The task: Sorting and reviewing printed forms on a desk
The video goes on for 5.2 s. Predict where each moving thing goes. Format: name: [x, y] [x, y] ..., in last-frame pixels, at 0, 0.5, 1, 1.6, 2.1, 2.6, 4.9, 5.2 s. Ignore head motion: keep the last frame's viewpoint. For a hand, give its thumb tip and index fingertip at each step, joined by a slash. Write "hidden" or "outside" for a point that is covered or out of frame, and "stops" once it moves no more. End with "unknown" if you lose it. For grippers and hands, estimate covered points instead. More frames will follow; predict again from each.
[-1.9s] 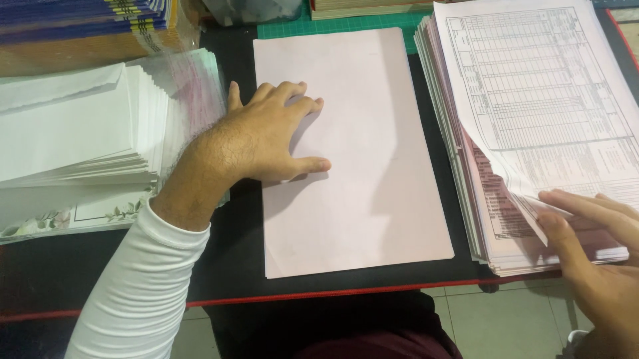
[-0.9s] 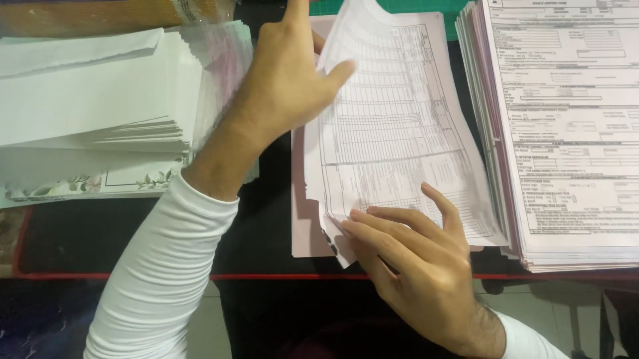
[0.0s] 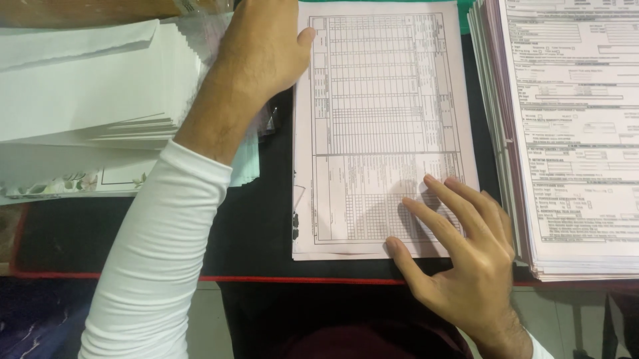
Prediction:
vehicle control form with dark section bars: [594, 118] [594, 118] [594, 118] [594, 118] [594, 118] [594, 118] [515, 118] [418, 144]
left hand: [313, 29]/[292, 25] [327, 7]/outside [332, 11]/[317, 2] [356, 128]/[362, 115] [358, 240]/[370, 214] [356, 243]/[371, 212] [461, 289]/[460, 221] [338, 250]/[312, 183]
right hand: [390, 232]/[407, 204] [397, 232]/[411, 207] [403, 225]/[413, 203] [399, 228]/[409, 206] [397, 229]/[414, 197] [534, 236]/[567, 183] [545, 270]/[576, 218] [378, 257]/[368, 239]

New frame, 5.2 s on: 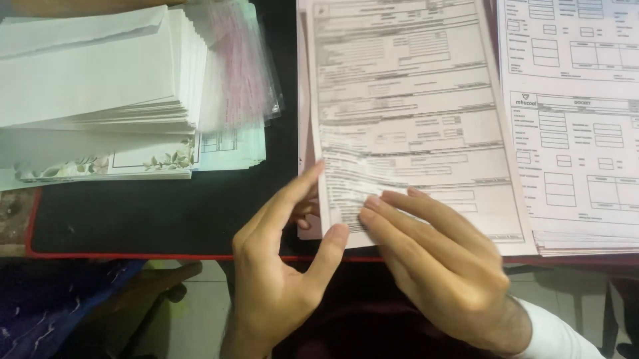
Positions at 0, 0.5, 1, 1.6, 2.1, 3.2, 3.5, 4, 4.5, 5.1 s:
vehicle control form with dark section bars: [414, 115] [405, 109] [396, 110] [404, 106] [408, 96] [406, 98] stops
left hand: [338, 225]/[313, 161] [354, 222]/[325, 176] [341, 234]/[319, 194] [344, 229]/[336, 211] [359, 86]/[342, 51] outside outside [380, 31]/outside [378, 118]/[391, 40] [330, 208]/[303, 150]
right hand: [378, 231]/[368, 214] [453, 230]/[487, 165] [451, 238]/[471, 185] [474, 225]/[478, 190] [480, 226]/[463, 201] [488, 222]/[466, 200] [488, 224]/[468, 202] [481, 228]/[464, 204] [469, 227]/[461, 207] [460, 215]/[463, 195]

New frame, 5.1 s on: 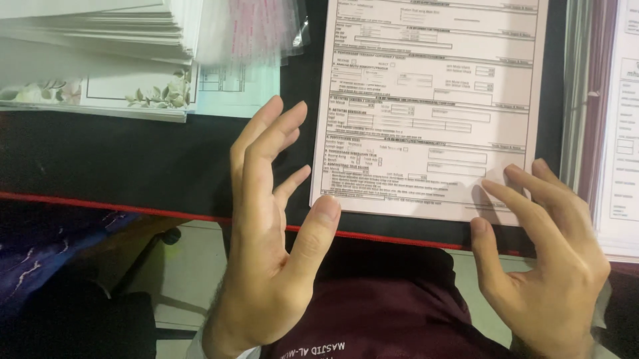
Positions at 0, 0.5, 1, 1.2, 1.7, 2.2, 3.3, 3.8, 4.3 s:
left hand: [333, 203]/[303, 118] [332, 208]/[312, 127] [381, 227]/[376, 156] [376, 218]/[375, 157] [442, 280]/[461, 207] [419, 263]/[455, 214] [409, 267]/[453, 211] [435, 214]/[450, 111] [434, 211]/[454, 119]
right hand: [481, 210]/[490, 187] [485, 229]/[519, 181] [473, 223]/[486, 191] [472, 225]/[485, 191] [484, 237]/[482, 196] [453, 259]/[463, 153] [395, 25]/outside [398, 46]/outside [397, 45]/outside

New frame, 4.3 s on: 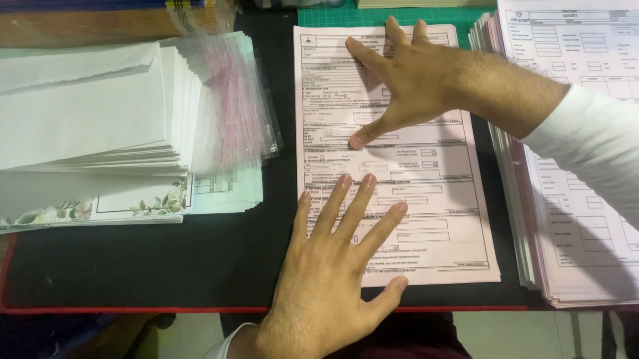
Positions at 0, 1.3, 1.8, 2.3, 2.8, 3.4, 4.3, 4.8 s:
left hand: [405, 279]/[404, 203] [396, 272]/[398, 207] [416, 278]/[399, 208] [372, 135]/[358, 85] [313, 30]/[286, 10] [320, 33]/[298, 11] [384, 103]/[378, 58] [324, 70]/[303, 28]
right hand: [354, 146]/[349, 36] [446, 190]/[442, 104] [557, 287]/[587, 215] outside/[600, 102] [501, 15]/[465, 17] [496, 25]/[461, 32] [461, 62]/[435, 52] [468, 58]/[440, 51]

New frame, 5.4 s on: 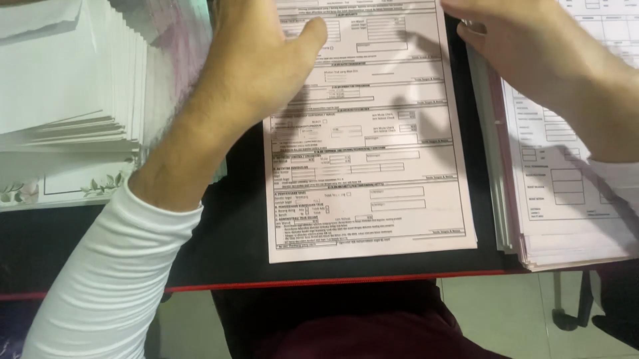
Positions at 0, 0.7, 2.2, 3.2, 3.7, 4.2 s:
docket form sheet: [564, 135] [564, 135] [564, 135] [564, 135] [584, 97] hidden
right hand: [454, 20]/[444, 2] [538, 157]/[469, 188] [484, 167]/[439, 207] unknown

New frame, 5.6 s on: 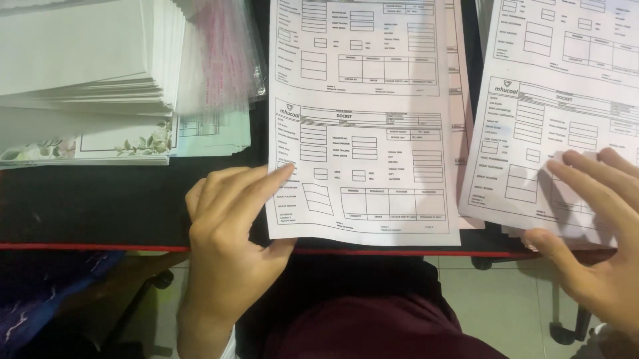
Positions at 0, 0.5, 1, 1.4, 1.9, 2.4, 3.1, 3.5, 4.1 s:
docket form sheet: [359, 103] [386, 98] [394, 98] [398, 97] [401, 99] [392, 93] [388, 94] stops
docket form sheet: [574, 90] [582, 102] [602, 97] [608, 106] [607, 98] stops
left hand: [315, 221]/[289, 172] [346, 226]/[310, 162] [355, 232]/[316, 164] [351, 232]/[322, 171] [346, 3]/outside outside outside outside outside
right hand: [532, 233]/[558, 163] [516, 234]/[521, 196] [607, 258]/[624, 218] [561, 273]/[561, 246] [429, 238]/[428, 217] [425, 224]/[437, 201] [420, 221]/[429, 193] [429, 221]/[428, 194] [422, 219]/[428, 190]

